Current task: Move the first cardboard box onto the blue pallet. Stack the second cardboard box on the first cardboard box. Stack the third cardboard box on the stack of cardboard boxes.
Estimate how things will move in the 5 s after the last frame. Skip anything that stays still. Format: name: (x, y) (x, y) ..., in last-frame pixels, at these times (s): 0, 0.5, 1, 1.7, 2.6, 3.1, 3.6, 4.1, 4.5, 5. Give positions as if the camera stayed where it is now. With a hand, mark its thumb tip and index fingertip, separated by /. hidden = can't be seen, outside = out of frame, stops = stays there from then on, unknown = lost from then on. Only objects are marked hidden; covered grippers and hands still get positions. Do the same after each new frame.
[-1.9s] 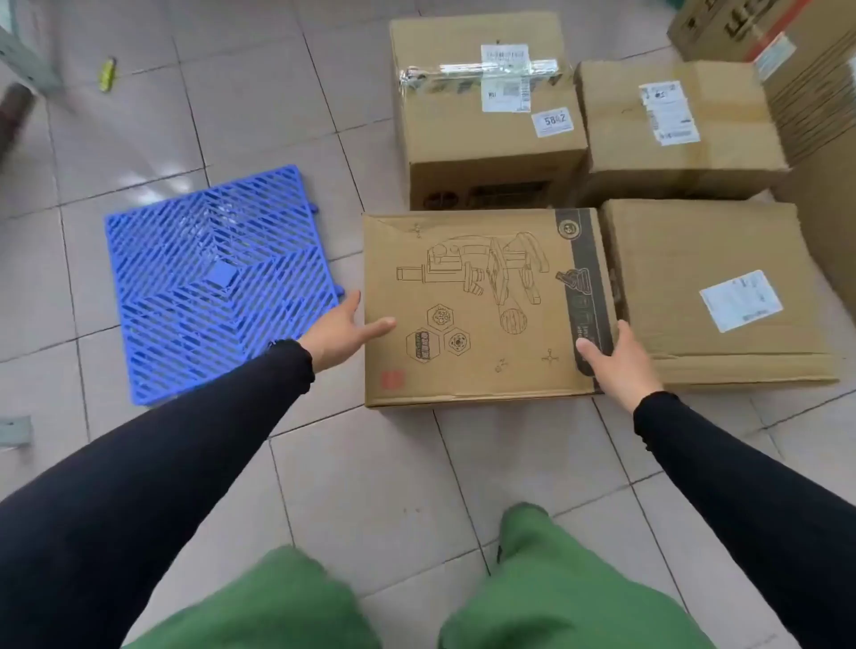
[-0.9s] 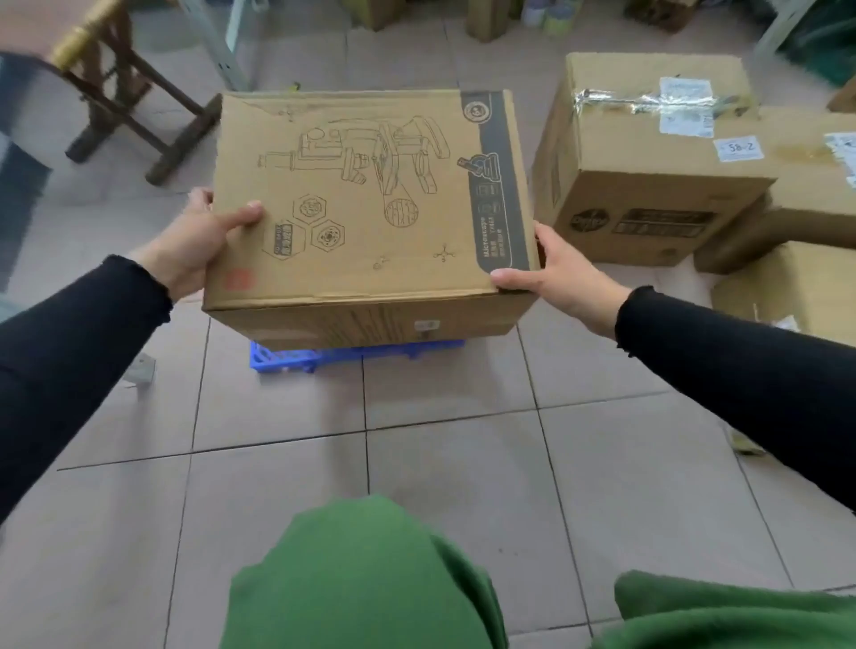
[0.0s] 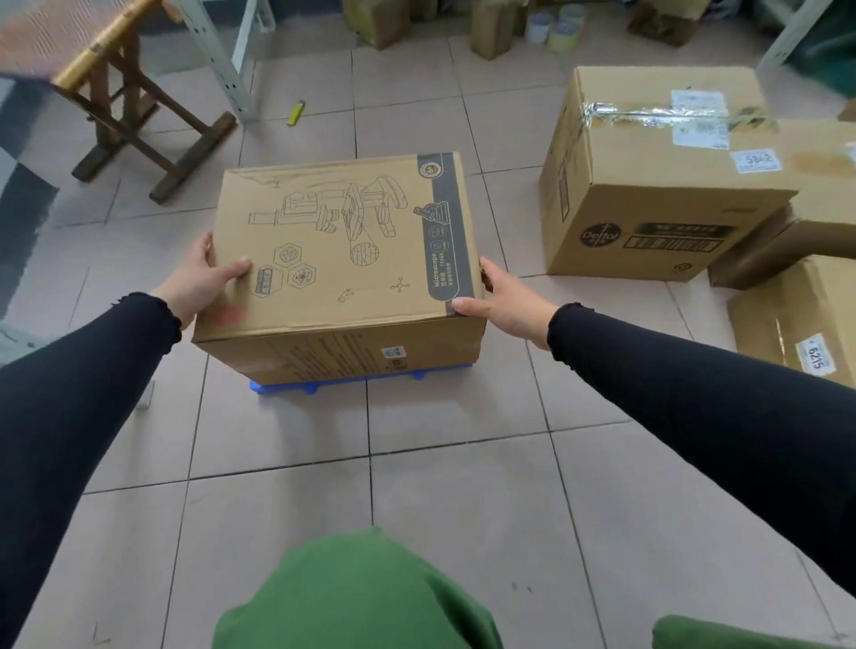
cardboard box with microscope drawing: (342, 265) (353, 333) stops
flat creased cardboard box: (800, 321) (800, 321) (800, 321) outside outside (343, 109) (313, 191) (314, 190) (334, 283) (334, 283)
left hand: (253, 266)/(225, 240) (472, 210)/(461, 160) (839, 322)/(823, 264) outside/(820, 331) outside (190, 48)/(165, 37) (174, 141)/(142, 109) (194, 156)/(148, 83) (483, 109)/(469, 43) (838, 191)/(841, 128)
right hand: (450, 304)/(460, 264) (657, 286)/(676, 225) outside outside outside (545, 147)/(574, 97) (456, 216)/(478, 176) (479, 214)/(502, 177) (683, 172)/(718, 108) outside

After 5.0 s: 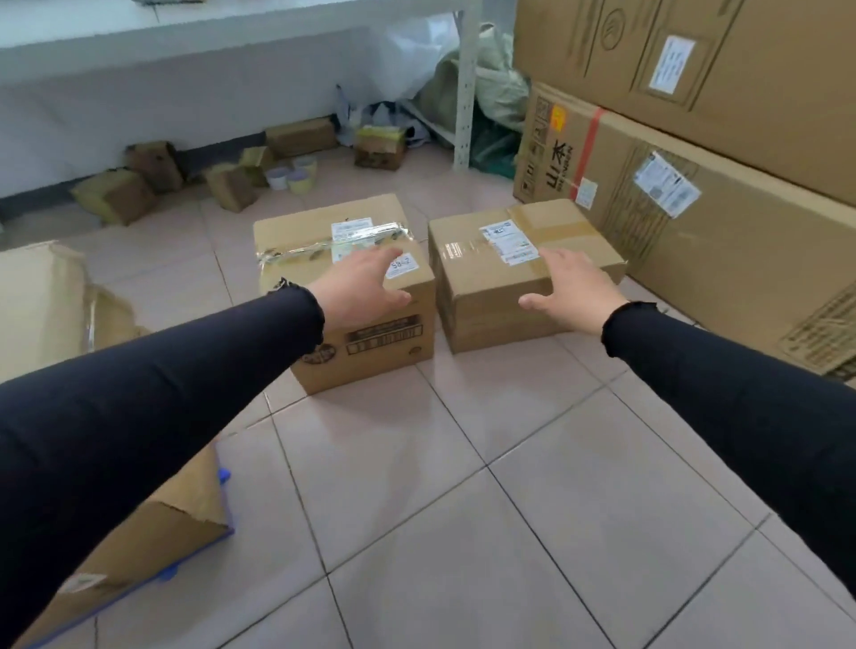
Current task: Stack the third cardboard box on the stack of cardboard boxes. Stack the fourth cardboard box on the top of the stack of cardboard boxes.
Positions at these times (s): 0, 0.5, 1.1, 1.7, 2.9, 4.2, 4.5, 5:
cardboard box with brown tape: (522, 268) (522, 268) (542, 265) (418, 85) outside outside stops
left hand: (410, 291)/(401, 243) (488, 285)/(465, 253) (479, 268)/(465, 263) (271, 84)/(257, 73) unknown
right hand: (520, 295)/(543, 249) (605, 291)/(633, 259) (616, 277)/(653, 261) (546, 110)/(591, 71) outside (373, 245)/(381, 177) (445, 298)/(457, 254) (407, 307)/(418, 284)

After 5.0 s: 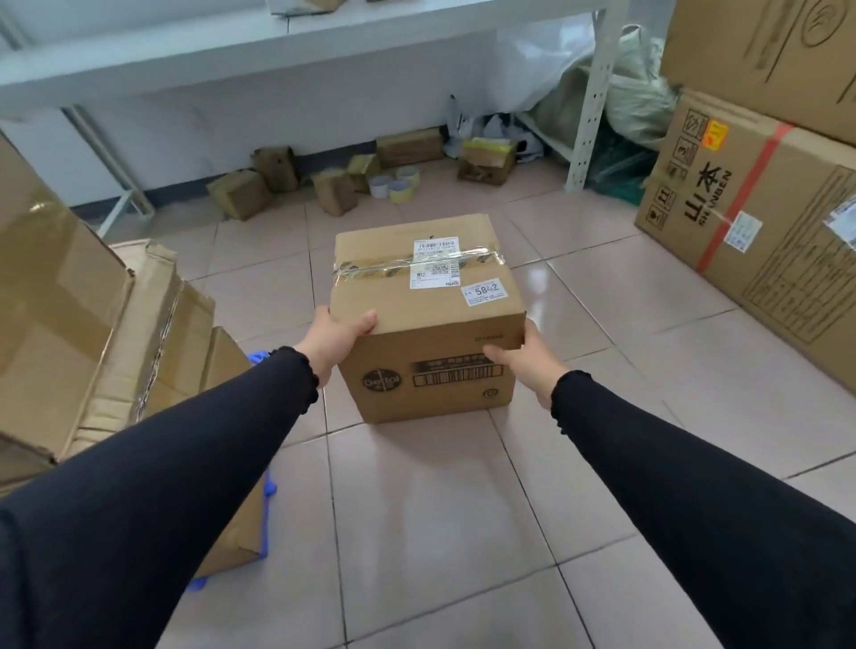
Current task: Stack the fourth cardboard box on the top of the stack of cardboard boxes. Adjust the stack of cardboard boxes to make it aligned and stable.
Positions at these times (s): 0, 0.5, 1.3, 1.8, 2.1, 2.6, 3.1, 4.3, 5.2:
flat creased cardboard box: (154, 341) (154, 341) (154, 341) (154, 341) (154, 341) (154, 341) (154, 341) (154, 341) outside
cardboard box with brown tape: (53, 321) (53, 321) (53, 321) (53, 321) (53, 321) outside outside outside outside
Dettol cardboard box: (425, 318) (408, 207) hidden hidden hidden outside stops
left hand: (376, 314)/(344, 315) (306, 141)/(277, 148) unknown
right hand: (486, 350)/(504, 323) (487, 194)/(509, 174) unknown

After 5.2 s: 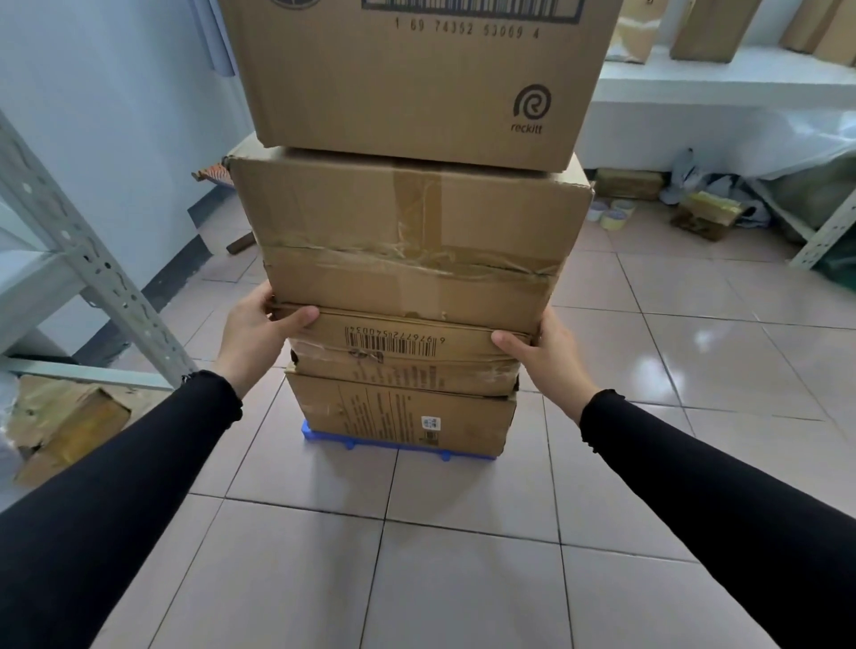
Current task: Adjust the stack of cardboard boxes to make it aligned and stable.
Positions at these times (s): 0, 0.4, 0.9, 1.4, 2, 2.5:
left hand: (316, 310)/(305, 284) (316, 312)/(304, 284) (306, 363)/(276, 331) (322, 374)/(316, 347) stops
right hand: (496, 333)/(510, 301) (497, 334)/(512, 307) (498, 392)/(539, 344) (493, 391)/(504, 372) (495, 392)/(505, 383) (492, 391)/(509, 386)

